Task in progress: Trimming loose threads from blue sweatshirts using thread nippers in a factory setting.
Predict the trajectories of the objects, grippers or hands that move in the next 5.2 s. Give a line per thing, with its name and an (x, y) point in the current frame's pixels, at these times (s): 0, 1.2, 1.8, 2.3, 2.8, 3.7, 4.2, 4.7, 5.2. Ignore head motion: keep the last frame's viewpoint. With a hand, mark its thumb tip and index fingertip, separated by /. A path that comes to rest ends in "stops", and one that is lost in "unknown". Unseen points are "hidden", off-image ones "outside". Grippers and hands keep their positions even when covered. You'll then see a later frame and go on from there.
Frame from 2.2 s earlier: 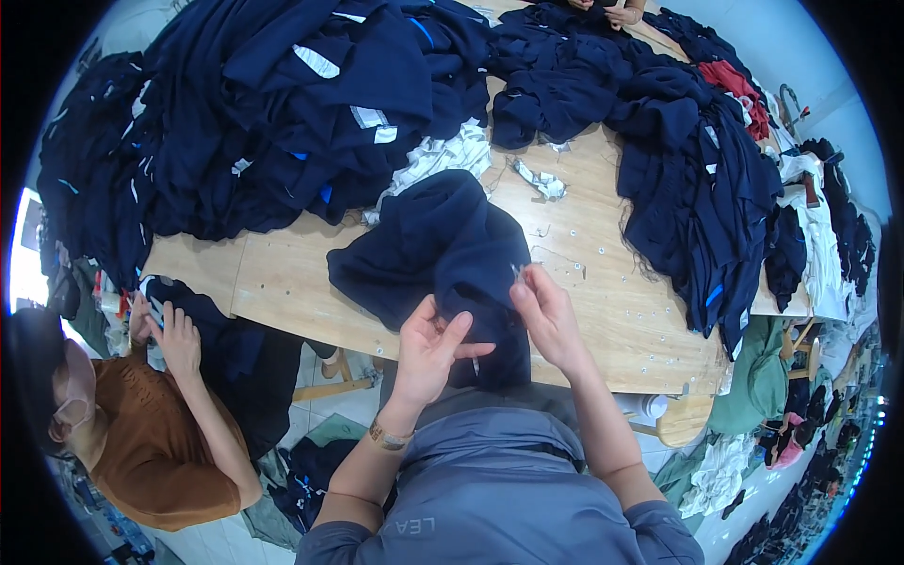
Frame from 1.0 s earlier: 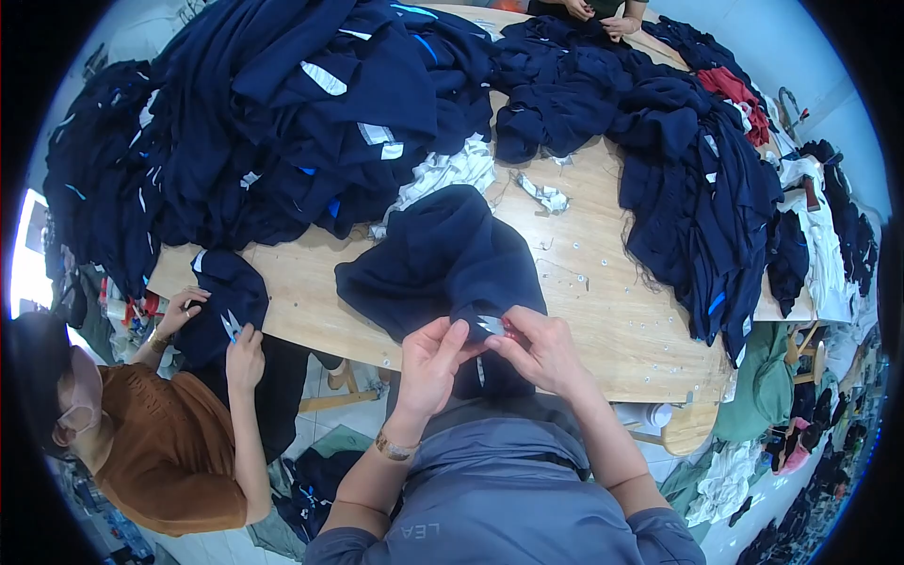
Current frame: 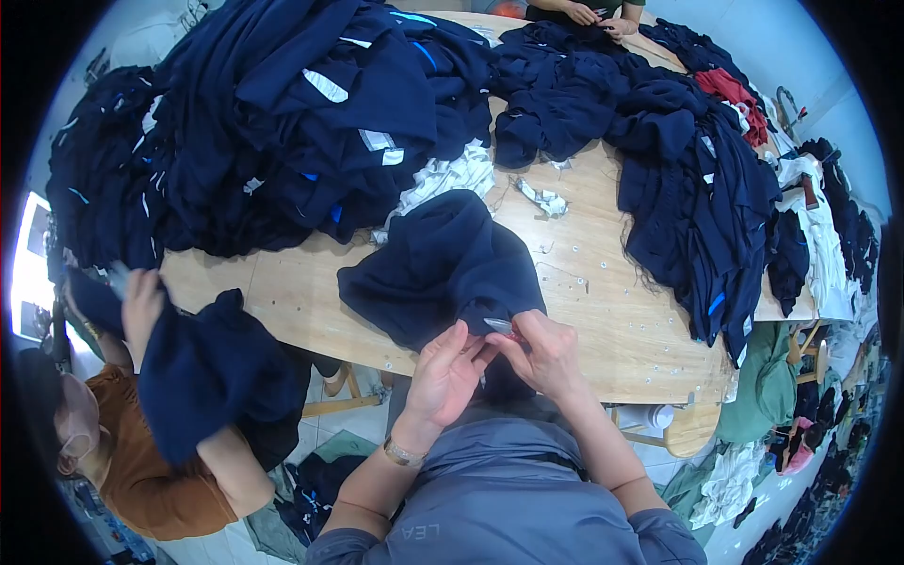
navy blue sweatshirt: (444, 274) (447, 284) (450, 282) (445, 282) (435, 283) (433, 286) (423, 281) stops
red thread nippers: (507, 329) (535, 311) (572, 269) (563, 266) (532, 277) (567, 286) (543, 303) (520, 295) (493, 324)
left hand: (453, 323)/(480, 322) (423, 331)/(410, 322) (477, 336)/(459, 299) (526, 354)/(513, 355) (518, 336)/(482, 315) (510, 334)/(519, 315) (426, 311)/(429, 301) (439, 316)/(437, 301) (457, 318)/(452, 302)
right hand: (488, 342)/(517, 335) (517, 326)/(535, 309) (539, 274)/(559, 274) (531, 270)/(548, 273) (504, 293)/(517, 294) (534, 283)/(551, 281) (502, 310)/(521, 310) (489, 306)/(503, 302) (481, 334)/(505, 333)

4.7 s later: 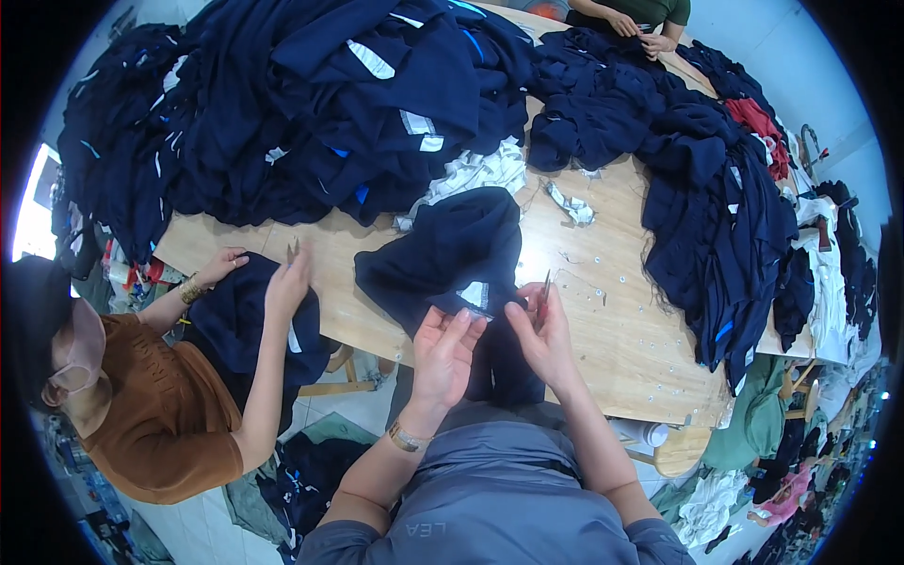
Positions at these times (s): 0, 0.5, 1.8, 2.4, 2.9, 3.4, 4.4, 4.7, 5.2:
navy blue sweatshirt: (449, 271) (452, 268) (468, 282) (492, 301) (476, 304) (510, 286) (528, 268) stops
red thread nippers: (544, 299) (515, 326) (591, 314) (577, 313) (596, 317) (613, 217) (589, 310) (551, 330) (543, 335)
left hand: (462, 312)/(461, 296) (480, 316)/(477, 299) (520, 360)/(527, 365) (484, 254)/(467, 233) (477, 237)/(463, 247) (400, 289)/(450, 272) (440, 289)/(468, 275) (466, 299)/(480, 295) (461, 300)/(480, 294)
right hand: (512, 307)/(526, 305) (503, 334)/(525, 336) (569, 310)/(587, 310) (553, 306)/(571, 307) (592, 324)/(594, 302) (590, 225)/(606, 223) (523, 331)/(560, 322) (497, 356)/(529, 349) (496, 338)/(535, 333)

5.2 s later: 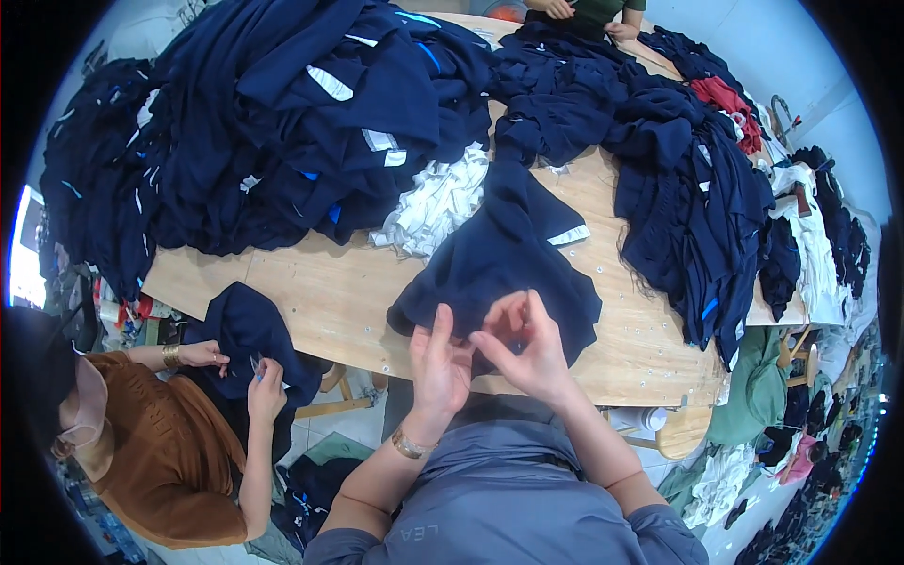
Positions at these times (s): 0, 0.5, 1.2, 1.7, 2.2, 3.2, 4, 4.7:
red thread nippers: (520, 333) (508, 326) (528, 328) (499, 331) (507, 325) (508, 340) (509, 335) (499, 330)
left hand: (437, 308)/(455, 300) (448, 311)/(452, 302) (443, 305)/(449, 293) (463, 314)/(458, 297) (458, 314)/(460, 298) (443, 306)/(448, 298) (411, 299)/(418, 291) (413, 307)/(433, 292)
right hand: (474, 341)/(512, 332) (482, 328)/(505, 326) (491, 341)/(512, 337) (501, 318)/(504, 318) (499, 321)/(506, 314) (479, 336)/(493, 329) (467, 370)/(500, 354) (479, 337)/(500, 330)

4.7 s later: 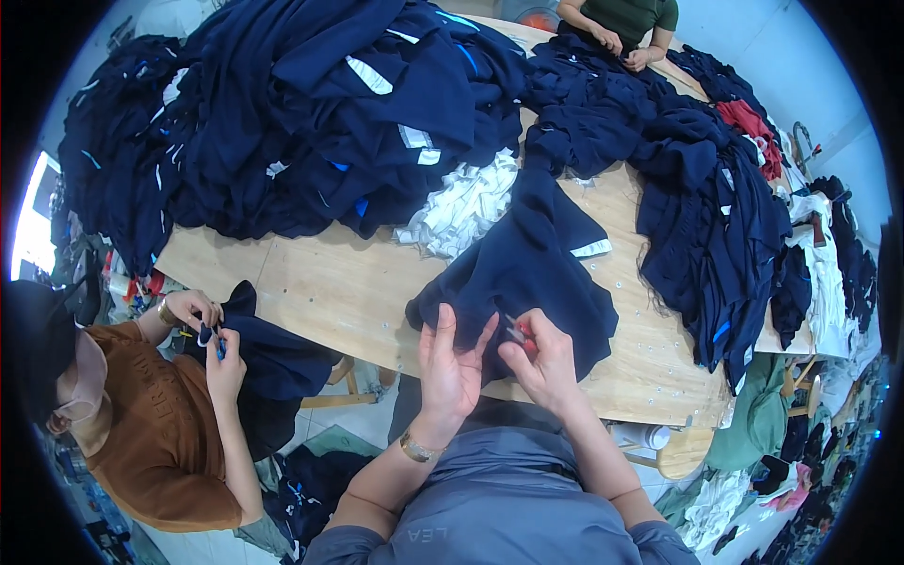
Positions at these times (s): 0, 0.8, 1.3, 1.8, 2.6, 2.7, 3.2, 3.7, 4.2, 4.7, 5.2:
navy blue sweatshirt: (520, 275) (526, 274) (526, 274) (530, 273) (529, 271) (528, 271) (530, 273) (530, 272) (532, 271) stops
red thread nippers: (520, 336) (507, 327) (505, 334) (507, 333) (514, 350) (520, 384) (532, 329) (535, 369) (515, 339) (515, 338) (523, 329)
left hand: (437, 307)/(457, 294) (447, 314)/(457, 304) (446, 318)/(459, 305) (454, 322)/(461, 309) (460, 320)/(476, 312) (457, 316)/(473, 305) (461, 325)/(476, 305) (460, 321)/(471, 296) (460, 325)/(473, 303) (472, 329)/(481, 312) (475, 327)/(486, 312)
right hand: (500, 342)/(521, 337) (491, 337)/(521, 335) (487, 344)/(520, 342) (494, 345)/(522, 338) (490, 360)/(504, 349) (494, 405)/(502, 391) (501, 343)/(518, 334) (507, 378)/(516, 373) (502, 351)/(529, 348) (504, 349)/(530, 342) (504, 346)/(531, 339)

